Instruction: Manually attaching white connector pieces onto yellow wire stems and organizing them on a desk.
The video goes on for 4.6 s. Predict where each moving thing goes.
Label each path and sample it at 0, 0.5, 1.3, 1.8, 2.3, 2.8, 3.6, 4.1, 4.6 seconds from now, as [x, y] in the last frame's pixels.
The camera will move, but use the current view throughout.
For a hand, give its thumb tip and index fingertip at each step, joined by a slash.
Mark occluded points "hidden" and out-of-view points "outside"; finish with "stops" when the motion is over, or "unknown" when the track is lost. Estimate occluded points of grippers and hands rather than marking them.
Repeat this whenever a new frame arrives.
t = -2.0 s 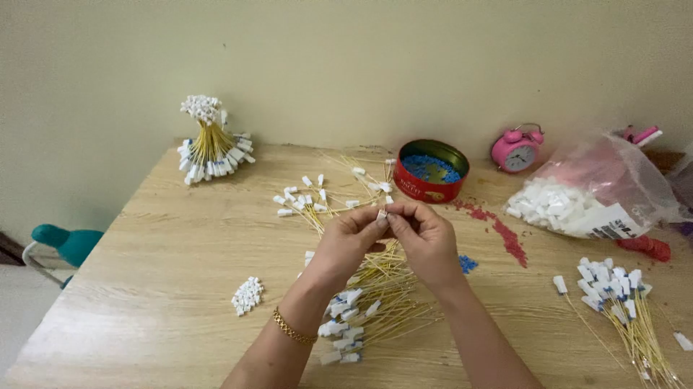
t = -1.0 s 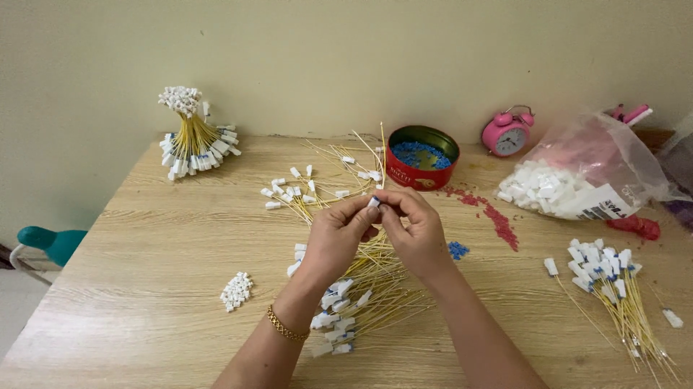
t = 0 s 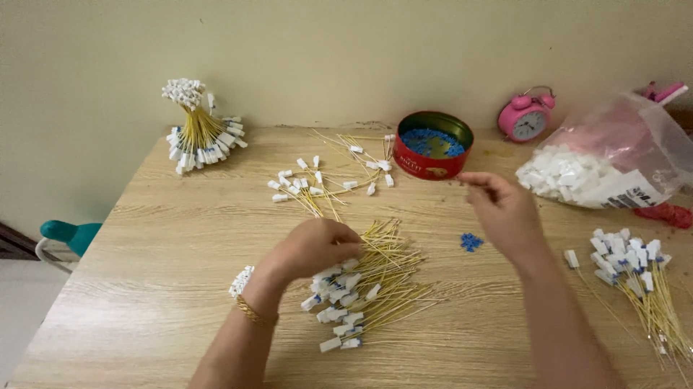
yellow wire pair with white connector: hidden [300, 172] [301, 131] [383, 161] [395, 170] [388, 167] [384, 170] [380, 174] [349, 242]
small blue plastic insert: hidden hidden [477, 222] [372, 206] [374, 198] [373, 199] [375, 199] [366, 201] hidden
left hand: [360, 249]/[359, 246] [294, 165]/[290, 151] [274, 146]/[278, 142] [361, 203]/[367, 192] [373, 206]/[383, 196] [373, 209]/[383, 194] [377, 213]/[383, 197] [366, 205]/[376, 198] [344, 248]/[343, 239]
right hand: [471, 192]/[462, 182] [485, 243]/[485, 236] [479, 223]/[482, 223] [381, 211]/[375, 204] [380, 200]/[375, 193] [385, 198]/[377, 193] [384, 198]/[376, 194] [372, 210]/[365, 198] [451, 207]/[443, 197]

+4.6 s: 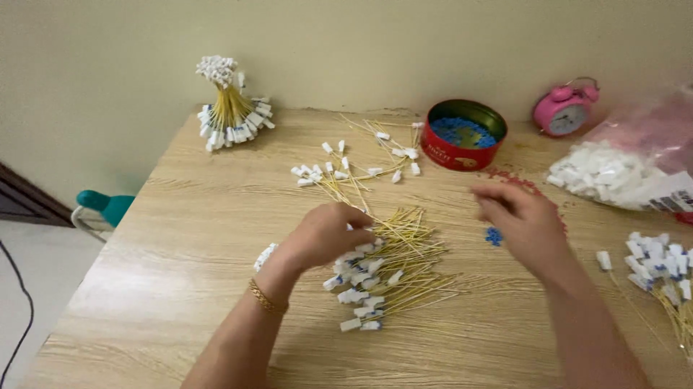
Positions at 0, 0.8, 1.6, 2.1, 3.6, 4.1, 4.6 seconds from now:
yellow wire pair with white connector: hidden [316, 184] [409, 164] [429, 167] [428, 171] [389, 223] [389, 223]
left hand: [375, 235]/[372, 226] [299, 176]/[301, 171] [392, 188]/[393, 178] [399, 200]/[404, 195] [401, 199]/[408, 194] [339, 200]/[338, 195] [302, 182]/[297, 178]
right hand: [485, 201]/[476, 191] [505, 242]/[507, 235] [483, 214]/[477, 211] [412, 196]/[408, 190] [411, 203]/[400, 193] [495, 221]/[487, 207] [522, 247]/[519, 238]

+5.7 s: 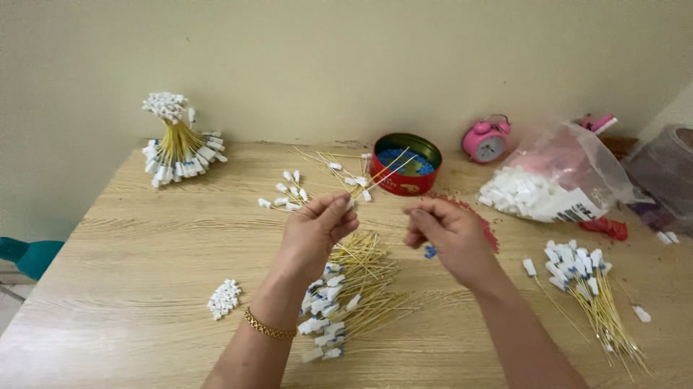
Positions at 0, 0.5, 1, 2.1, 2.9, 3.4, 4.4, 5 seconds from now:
yellow wire pair with white connector: [374, 182] [351, 173] [372, 179] [373, 185] [353, 241] [353, 241] hidden hidden
yellow wire pair with white connector: hidden hidden hidden hidden hidden [286, 197] [325, 196] [372, 205]
small blue plastic insert: [408, 211] [366, 206] hidden [359, 212] hidden hidden hidden hidden
small blue plastic insert: hidden hidden hidden hidden hidden hidden [440, 247] [403, 232]
left hand: [339, 201]/[347, 198] [347, 213]/[344, 196] [369, 217]/[374, 206] [359, 218]/[361, 203] [287, 207]/[292, 198] [269, 201]/[274, 193] [316, 193]/[315, 181] [346, 217]/[351, 211]
right hand: [418, 213]/[407, 212] [376, 206]/[371, 200] [371, 208]/[366, 206] [369, 219]/[359, 210] [463, 247]/[458, 239] [455, 248]/[453, 241] [441, 252]/[445, 246] [452, 247]/[453, 242]

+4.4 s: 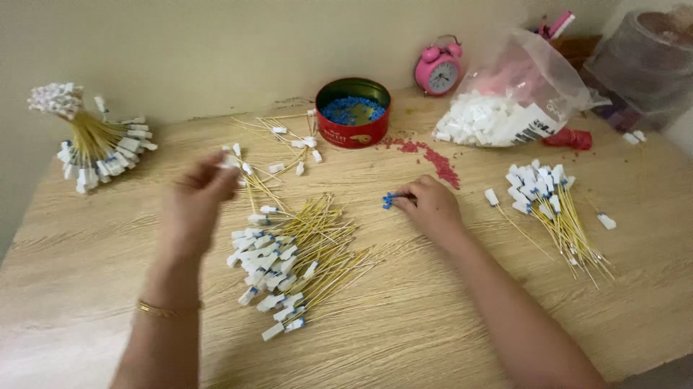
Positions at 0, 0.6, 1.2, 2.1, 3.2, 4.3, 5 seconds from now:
yellow wire pair with white connector: [249, 173] [301, 171] [298, 157] [296, 159] [286, 161] [294, 212] hidden
yellow wire pair with white connector: hidden [204, 196] [204, 196] [204, 196] [204, 196] [203, 172] [287, 156]
small blue plastic insert: [393, 198] [347, 192] [284, 184] [280, 183] [268, 186] hidden hidden
left hand: [233, 172]/[232, 158] [273, 192]/[280, 183] [268, 189]/[275, 179] [274, 193]/[279, 179] [266, 193]/[267, 179] [170, 175]/[175, 167] [263, 188]/[268, 182]
right hand: [395, 203]/[399, 195] [404, 196]/[405, 190] [290, 185]/[284, 179] [285, 189]/[279, 179] [280, 198]/[268, 185] [405, 197]/[405, 190] [393, 182]/[396, 183]

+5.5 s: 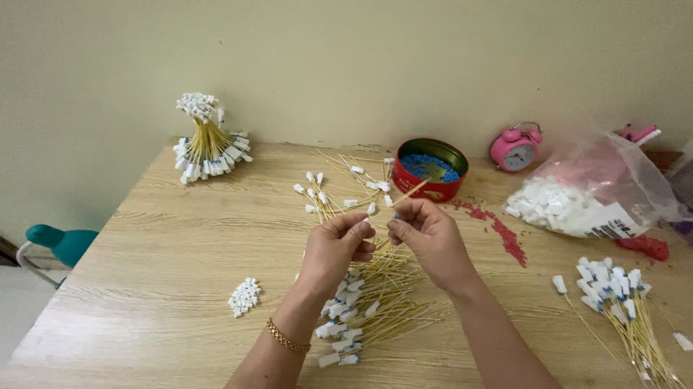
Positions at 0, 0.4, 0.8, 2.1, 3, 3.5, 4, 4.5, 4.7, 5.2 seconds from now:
yellow wire pair with white connector: [392, 203] [398, 200] [397, 200] [365, 253] hidden hidden hidden hidden hidden hidden
yellow wire pair with white connector: hidden hidden hidden [325, 202] [355, 230] [399, 223] [394, 205] [387, 209] [389, 205] [385, 210]
small blue plastic insert: hidden hidden hidden hidden [452, 271] [447, 266] [414, 247] [377, 225] stops
left hand: [365, 224]/[369, 217] [378, 227]/[386, 217] [379, 229]/[386, 217] [306, 197]/[310, 192] [349, 223]/[349, 216] [382, 251]/[381, 250] [377, 242]/[378, 238] [374, 236]/[376, 232] stops
right hand: [395, 221]/[395, 213] [388, 221]/[384, 214] [386, 224]/[382, 215] [466, 268]/[464, 262] [454, 278]/[452, 267] [447, 272]/[447, 271] [380, 230]/[378, 224] [381, 231]/[374, 222] [384, 231]/[377, 223] [381, 234]/[372, 225]

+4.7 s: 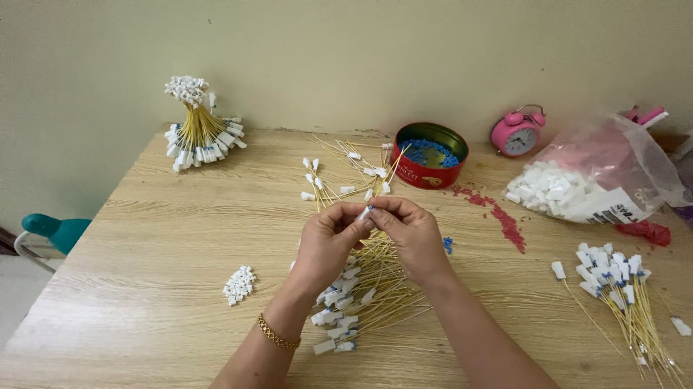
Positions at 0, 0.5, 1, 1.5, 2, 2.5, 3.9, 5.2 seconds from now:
yellow wire pair with white connector: [382, 187] [379, 192] [375, 202] hidden hidden hidden hidden hidden
yellow wire pair with white connector: hidden hidden hidden [316, 201] [334, 174] [355, 186] [392, 190] [386, 194]
small blue plastic insert: hidden hidden hidden hidden [447, 243] hidden [394, 207] [377, 210]
left hand: [368, 220]/[370, 215] [365, 217]/[369, 214] [357, 221]/[361, 216] [301, 201]/[303, 183] [322, 171]/[316, 172] [337, 177]/[340, 176] [371, 215]/[374, 211] [374, 219]/[374, 212]
right hand: [378, 213]/[371, 205] [375, 216]/[365, 207] [377, 220]/[370, 208] [463, 242]/[461, 231] [447, 248]/[452, 244] [456, 245]/[460, 242] [402, 209]/[395, 200] [380, 224]/[376, 211]

